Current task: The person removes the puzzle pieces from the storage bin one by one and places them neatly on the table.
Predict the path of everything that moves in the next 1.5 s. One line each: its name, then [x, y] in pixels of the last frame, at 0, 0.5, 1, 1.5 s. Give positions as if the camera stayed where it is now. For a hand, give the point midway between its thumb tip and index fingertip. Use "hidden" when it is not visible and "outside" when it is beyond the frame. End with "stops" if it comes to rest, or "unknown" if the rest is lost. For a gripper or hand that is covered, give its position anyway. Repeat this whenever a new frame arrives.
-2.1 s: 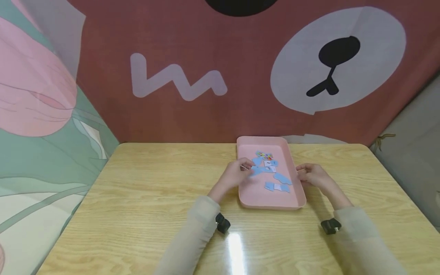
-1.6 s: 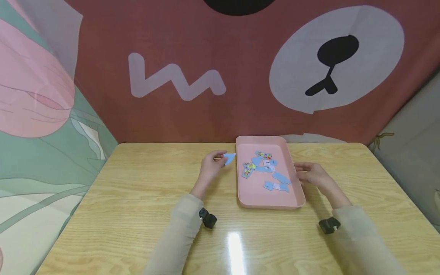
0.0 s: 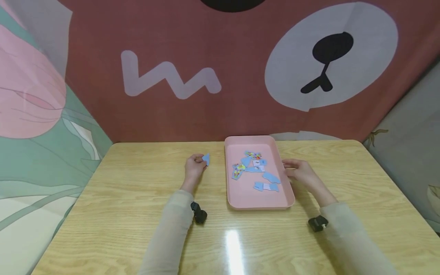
left hand: [207, 159] [207, 160] [206, 160] [222, 152]

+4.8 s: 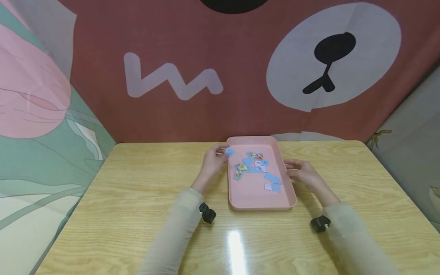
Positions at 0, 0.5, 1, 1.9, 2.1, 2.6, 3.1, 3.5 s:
small blue square puzzle piece: [229, 152] [205, 151] [195, 155] [196, 159] stops
left hand: [231, 150] [206, 151] [195, 156] [196, 159] [196, 159] [194, 160] [200, 155] unknown

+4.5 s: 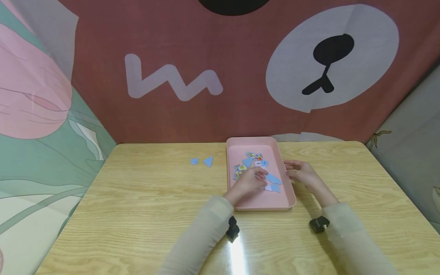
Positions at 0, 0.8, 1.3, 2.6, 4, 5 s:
blue and pink puzzle piece: [272, 188] [272, 188] [272, 188] [260, 175] [188, 158] [179, 160]
left hand: [269, 180] [270, 187] [271, 189] [263, 180] [186, 161] [178, 163]

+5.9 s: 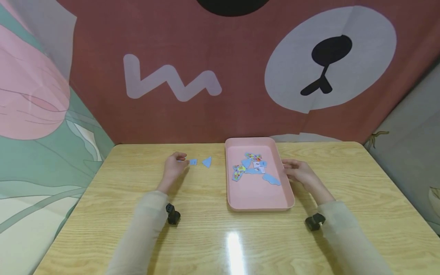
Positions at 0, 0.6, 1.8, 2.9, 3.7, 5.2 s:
long blue puzzle piece: [271, 180] [271, 180] [271, 180] [273, 180] [272, 181] [209, 148]
left hand: [189, 159] [236, 158] [270, 173] [272, 178] [271, 179] [210, 152]

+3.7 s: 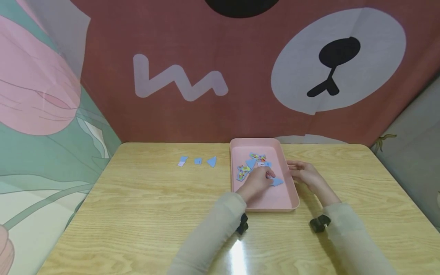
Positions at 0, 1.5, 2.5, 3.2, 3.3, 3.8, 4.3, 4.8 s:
long blue puzzle piece: [276, 182] [215, 147] [177, 153] [170, 158] stops
left hand: [276, 180] [215, 151] [176, 156] [169, 161] [169, 161] [167, 161] [167, 160] [194, 150]

